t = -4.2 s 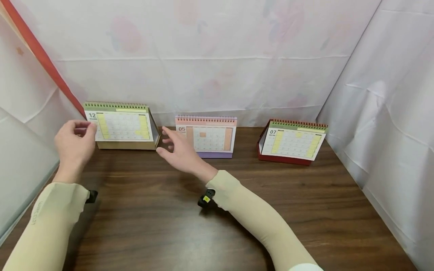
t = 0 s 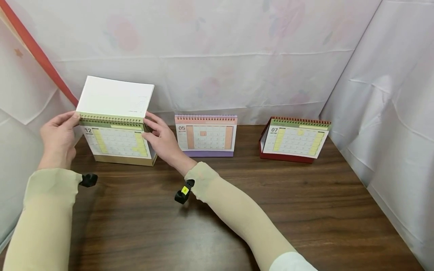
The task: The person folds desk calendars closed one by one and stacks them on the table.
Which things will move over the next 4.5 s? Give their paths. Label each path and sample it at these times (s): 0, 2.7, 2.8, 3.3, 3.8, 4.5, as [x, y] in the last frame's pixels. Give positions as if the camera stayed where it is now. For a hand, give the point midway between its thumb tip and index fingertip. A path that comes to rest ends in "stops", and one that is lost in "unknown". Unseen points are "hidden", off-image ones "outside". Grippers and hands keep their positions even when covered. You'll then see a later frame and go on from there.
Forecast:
white and tan desk calendar: [118, 137] [105, 142] [107, 143] [111, 143] [114, 142] [114, 142]
left hand: [71, 111] [67, 141] [69, 142] [75, 142] [78, 141] [78, 133]
right hand: [135, 125] [130, 143] [132, 143] [134, 142] [138, 140] [137, 142]

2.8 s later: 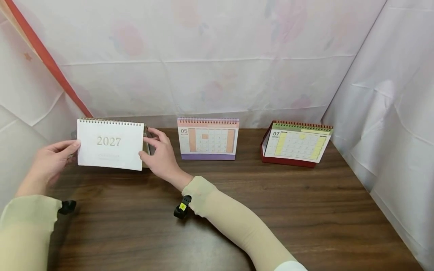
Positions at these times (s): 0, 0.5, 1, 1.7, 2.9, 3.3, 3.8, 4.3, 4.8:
white and tan desk calendar: [111, 145] [113, 145] [116, 144] [117, 144] [131, 154] [157, 160] [199, 165] [212, 177] [212, 185]
left hand: [72, 143] [79, 144] [81, 142] [82, 135] [86, 153] [110, 160] [154, 163] [171, 174] [171, 188]
right hand: [134, 145] [136, 144] [141, 142] [140, 144] [163, 145] [190, 151] [230, 159] [242, 172] [242, 183]

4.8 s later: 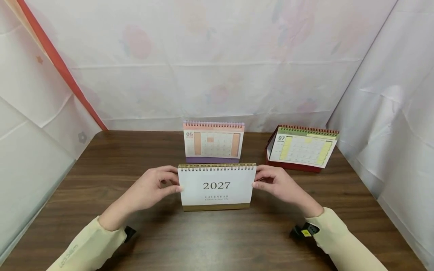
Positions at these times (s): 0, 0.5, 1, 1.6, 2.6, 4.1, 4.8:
white and tan desk calendar: [217, 187] [217, 188] [217, 187] [217, 183] [215, 183] [216, 201] [216, 201]
left hand: [176, 190] [177, 195] [176, 200] [175, 195] [176, 182] [179, 195] [184, 211]
right hand: [247, 186] [244, 196] [243, 202] [245, 198] [242, 194] [243, 205] [240, 213]

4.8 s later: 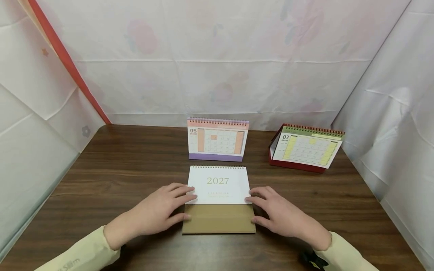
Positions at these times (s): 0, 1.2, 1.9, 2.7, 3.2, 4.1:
white and tan desk calendar: [218, 199] [218, 198] [218, 199] [220, 200] [220, 201] [195, 197]
left hand: [187, 208] [193, 220] [187, 197] [185, 184] [183, 187] [161, 178]
right hand: [243, 212] [237, 220] [240, 209] [244, 195] [246, 186] [223, 187]

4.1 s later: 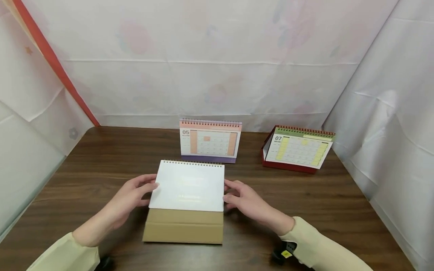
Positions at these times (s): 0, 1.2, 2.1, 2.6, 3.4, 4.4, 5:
white and tan desk calendar: [188, 200] [129, 204] stops
left hand: [152, 181] [97, 181] [97, 180] [133, 168] [167, 125] [173, 124] [174, 123]
right hand: [216, 189] [158, 191] [162, 185] [199, 152] [242, 123] [236, 127] [238, 124]

